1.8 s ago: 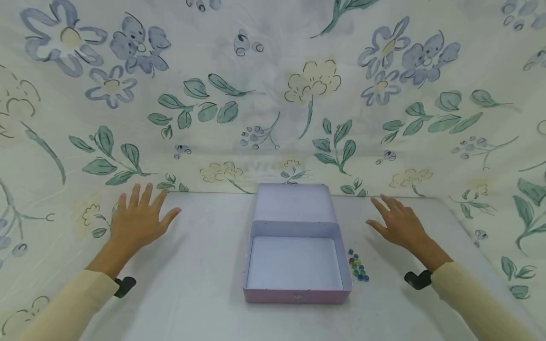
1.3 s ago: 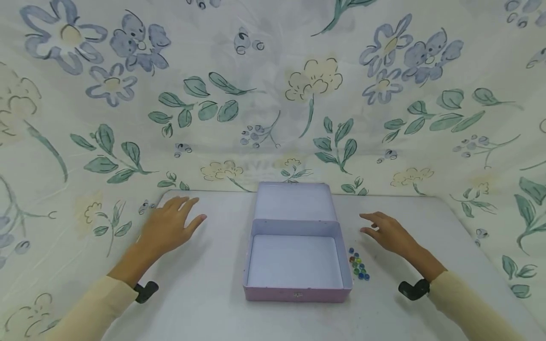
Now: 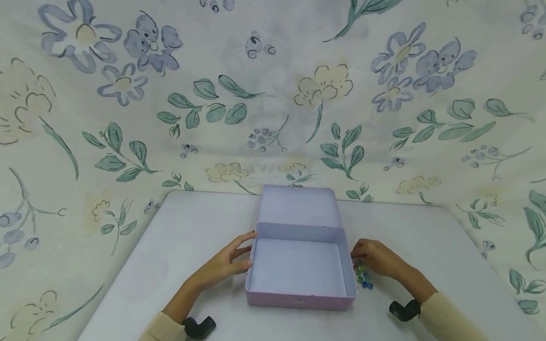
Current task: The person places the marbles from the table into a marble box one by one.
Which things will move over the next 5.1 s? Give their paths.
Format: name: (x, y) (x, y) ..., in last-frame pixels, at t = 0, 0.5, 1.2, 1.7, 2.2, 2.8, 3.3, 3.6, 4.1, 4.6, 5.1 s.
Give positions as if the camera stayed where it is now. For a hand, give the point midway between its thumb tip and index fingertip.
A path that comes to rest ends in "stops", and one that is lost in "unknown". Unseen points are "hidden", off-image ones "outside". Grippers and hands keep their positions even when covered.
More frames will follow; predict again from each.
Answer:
blue marble: hidden hidden (355, 243) (345, 228) (315, 226) (288, 241) (281, 253) (282, 256) (281, 259) (293, 262) (293, 262)
right hand: (338, 257) (338, 253) (340, 239) (329, 227) (299, 227) (275, 240) (268, 250) (268, 254) (267, 256) (270, 244) (311, 226)

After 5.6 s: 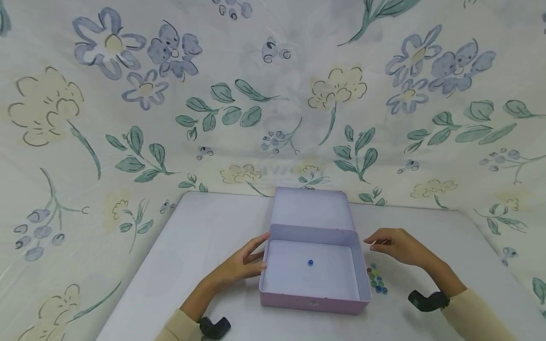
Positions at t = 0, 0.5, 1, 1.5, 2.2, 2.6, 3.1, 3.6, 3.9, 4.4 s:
teal-blue marble: (374, 266) (374, 266) (372, 267) (374, 248) (333, 231) (308, 238) (295, 253) (297, 256) stops
right hand: (353, 244) (356, 264) (354, 265) (358, 248) (319, 233) (294, 239) (281, 252) (282, 255) stops

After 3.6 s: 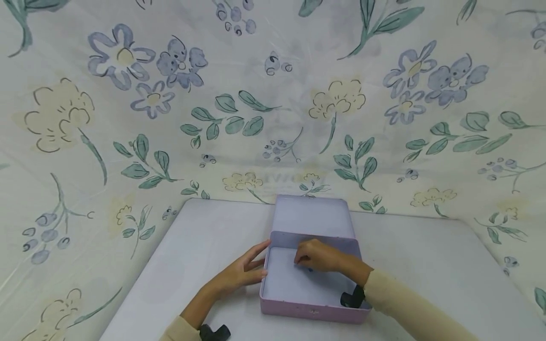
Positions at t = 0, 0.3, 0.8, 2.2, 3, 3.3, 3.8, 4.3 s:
teal-blue marble: (298, 264) (298, 266) (299, 266) (311, 265) stops
yellow-green marble: (376, 281) (376, 281) (376, 281) (376, 281) (375, 281) (375, 281) (377, 274) (376, 259)
right hand: (282, 263) (283, 265) (283, 265) (357, 259) (358, 278) (358, 279) (362, 274) (361, 259)

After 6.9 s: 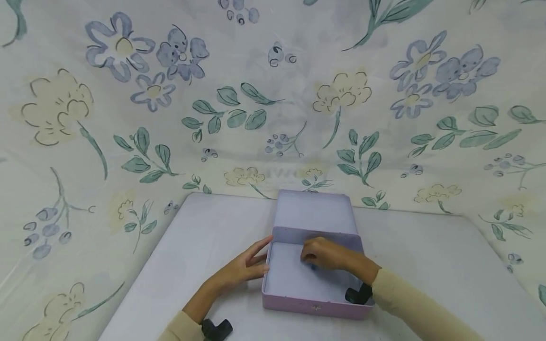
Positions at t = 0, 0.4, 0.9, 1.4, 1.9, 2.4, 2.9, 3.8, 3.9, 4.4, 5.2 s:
red marble: (372, 274) (372, 274) (372, 274) (372, 274) (372, 274) (372, 274) (371, 275) (370, 266) (370, 263) (368, 247) (330, 242)
right hand: (289, 260) (289, 261) (289, 255) (305, 239) (343, 240) (357, 260) (353, 276) (355, 268) (355, 264) (353, 247) (315, 244)

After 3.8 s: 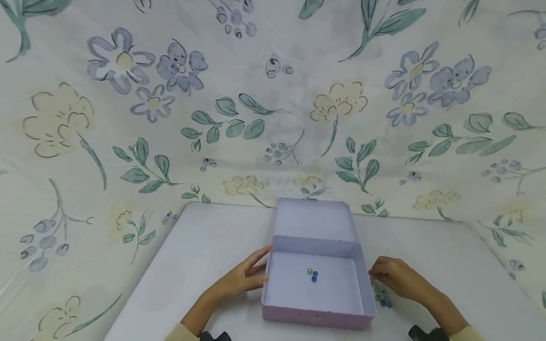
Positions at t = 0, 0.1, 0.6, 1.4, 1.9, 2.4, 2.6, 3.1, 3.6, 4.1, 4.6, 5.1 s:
red marble: (371, 275) (370, 272) (368, 255) (330, 250) (307, 261) (301, 267) (302, 269) (302, 272) (302, 273) (306, 269) stops
right hand: (355, 276) (356, 273) (353, 256) (315, 252) (292, 261) (287, 267) (287, 269) (287, 272) (287, 274) (289, 258) (332, 245) (362, 266)

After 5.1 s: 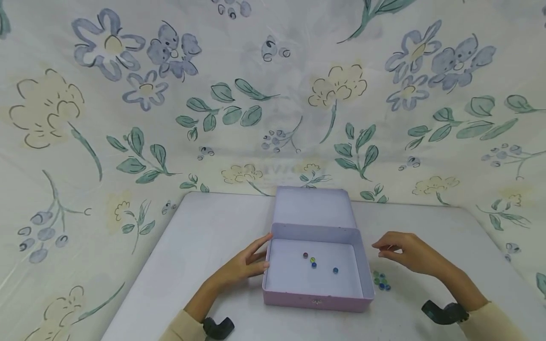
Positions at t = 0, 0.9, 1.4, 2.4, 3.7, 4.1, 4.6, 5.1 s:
green marble: (375, 274) (375, 275) (375, 274) (365, 243) (312, 243) (307, 249) (309, 252) (310, 253)
right hand: (360, 250) (357, 274) (357, 273) (349, 243) (297, 242) (292, 249) (294, 251) (293, 254)

